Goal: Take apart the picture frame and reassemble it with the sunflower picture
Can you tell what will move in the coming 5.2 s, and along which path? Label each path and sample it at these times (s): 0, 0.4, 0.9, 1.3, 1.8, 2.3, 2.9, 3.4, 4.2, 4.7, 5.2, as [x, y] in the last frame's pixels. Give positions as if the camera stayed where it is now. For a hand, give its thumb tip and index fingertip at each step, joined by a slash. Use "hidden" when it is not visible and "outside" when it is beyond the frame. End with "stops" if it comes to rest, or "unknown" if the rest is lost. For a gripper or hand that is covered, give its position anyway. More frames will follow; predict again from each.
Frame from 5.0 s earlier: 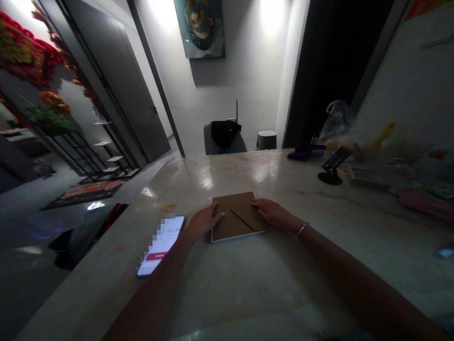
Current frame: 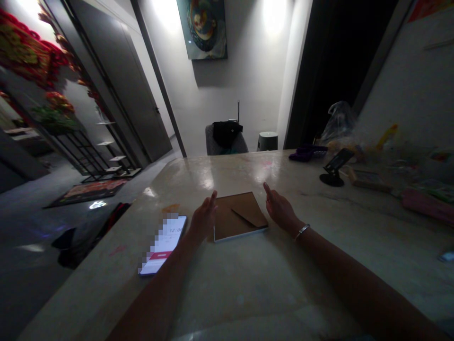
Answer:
white picture frame: [238, 217] [238, 217] [238, 214] [237, 211] [242, 195] [248, 207] [247, 213] [242, 219] [248, 225] stops
brown backing board with stand: [238, 215] [238, 215] [238, 212] [237, 209] [250, 202] hidden hidden hidden hidden hidden hidden
left hand: [213, 207]/[215, 191] [216, 209]/[216, 197] [214, 207]/[217, 198] [209, 204]/[210, 193] [219, 205]/[218, 196] [221, 206]/[223, 201] [227, 216]/[225, 205] [220, 217]/[223, 203] [227, 214]/[226, 203] [217, 201]/[222, 219] [220, 202]/[223, 223]
right hand: [269, 202]/[265, 182] [257, 208]/[253, 203] [250, 222]/[249, 210] [255, 213]/[251, 206] [254, 208]/[248, 206] [248, 229]/[247, 235] [266, 201]/[263, 200] [261, 210]/[261, 201] [262, 209]/[258, 199] [268, 197]/[265, 215] [267, 197]/[265, 216]

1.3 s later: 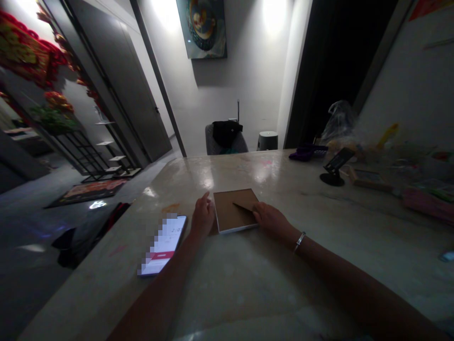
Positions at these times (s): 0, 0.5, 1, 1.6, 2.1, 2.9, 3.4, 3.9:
white picture frame: [237, 211] [242, 195] [248, 207] [247, 213] [242, 219] [248, 225] stops
brown backing board with stand: [237, 209] [250, 202] hidden hidden hidden hidden hidden hidden
left hand: [209, 204]/[210, 193] [219, 205]/[218, 196] [221, 206]/[223, 201] [227, 216]/[224, 205] [220, 217]/[222, 203] [226, 214]/[226, 203] [217, 201]/[221, 219] [220, 202]/[223, 223]
right hand: [255, 213]/[251, 206] [254, 208]/[248, 205] [248, 229]/[246, 235] [266, 201]/[263, 200] [261, 210]/[260, 200] [262, 208]/[258, 199] [268, 196]/[265, 215] [267, 197]/[265, 216]

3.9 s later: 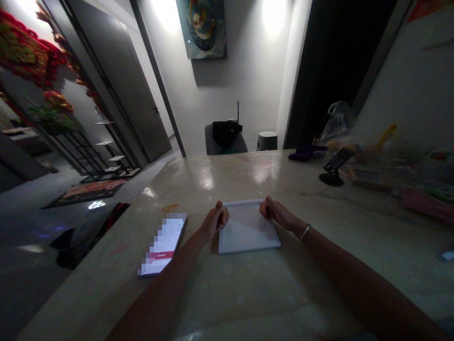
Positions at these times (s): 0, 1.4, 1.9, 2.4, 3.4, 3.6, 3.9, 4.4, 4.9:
white picture frame: [247, 225] [250, 206] [235, 212] [220, 219] [243, 223] [244, 223] [245, 219] [246, 217] [250, 212]
brown backing board with stand: hidden hidden hidden [220, 217] [243, 221] [244, 220] [245, 217] [246, 215] [250, 209]
left hand: [220, 201]/[223, 223] [244, 215]/[242, 206] unknown
right hand: [267, 196]/[266, 215] [273, 190]/[263, 180] [259, 204]/[248, 201] [253, 211]/[246, 209] [250, 227]/[245, 212] [252, 223]/[246, 212] [253, 220]/[249, 208] [254, 217]/[250, 206] [257, 212]/[254, 202]

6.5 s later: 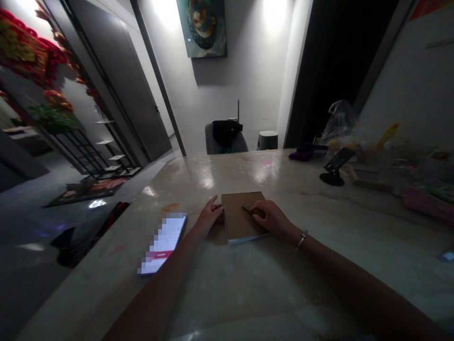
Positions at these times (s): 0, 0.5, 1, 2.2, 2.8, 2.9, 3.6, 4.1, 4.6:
white picture frame: [245, 219] [240, 227] [239, 228] [238, 223] stops
brown backing board with stand: [245, 215] [239, 224] [237, 223] hidden [273, 193] stops
left hand: [225, 207]/[220, 196] [225, 215]/[222, 198] [222, 207]/[217, 196] [210, 211]/[215, 203] [214, 210]/[219, 204] [214, 210]/[219, 205] [221, 210]/[222, 207] stops

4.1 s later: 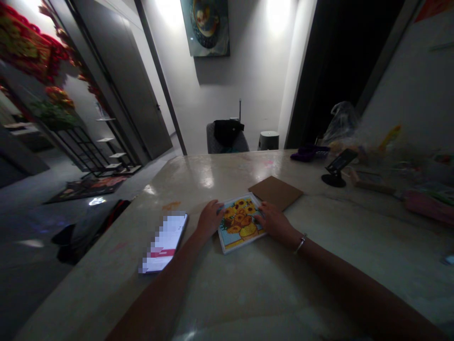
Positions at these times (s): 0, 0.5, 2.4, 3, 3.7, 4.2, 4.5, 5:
sunflower picture: [240, 222] [240, 222] [240, 213] [253, 198] [245, 207] [238, 218] [239, 216] [241, 216]
left hand: [223, 209]/[224, 206] [224, 209]/[226, 204] [231, 201]/[238, 202] [239, 210]/[239, 201] [220, 202]/[219, 194] [213, 210]/[216, 199] [217, 209]/[218, 197] [217, 206]/[217, 196]
right hand: [256, 216]/[257, 210] [250, 222]/[251, 213] [246, 245]/[239, 211] [258, 204]/[255, 206] [260, 203]/[255, 198] [259, 210]/[256, 203] [260, 210]/[258, 203] [265, 206]/[262, 206]

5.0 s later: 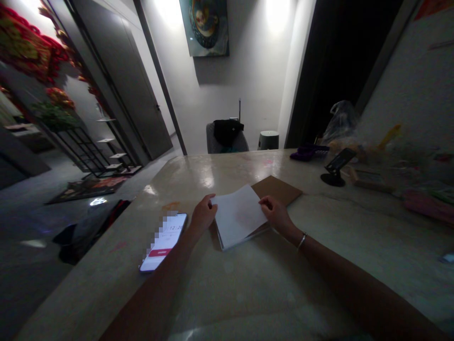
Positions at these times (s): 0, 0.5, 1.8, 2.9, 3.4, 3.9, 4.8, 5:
brown backing board with stand: [277, 191] [277, 191] [277, 191] [275, 193] [269, 187] [269, 186] [268, 186] [274, 183]
left hand: [215, 205]/[215, 195] [215, 210]/[215, 204] [216, 211]/[218, 208] [221, 210]/[217, 203] [220, 210]/[215, 202] [225, 212]/[223, 206] stops
right hand: [263, 205]/[259, 205] [263, 212]/[260, 215] [261, 212]/[258, 211] [290, 193]/[297, 187] [288, 189]/[290, 183] [282, 189]/[280, 190] [276, 192]/[277, 190] [280, 191]/[281, 188]

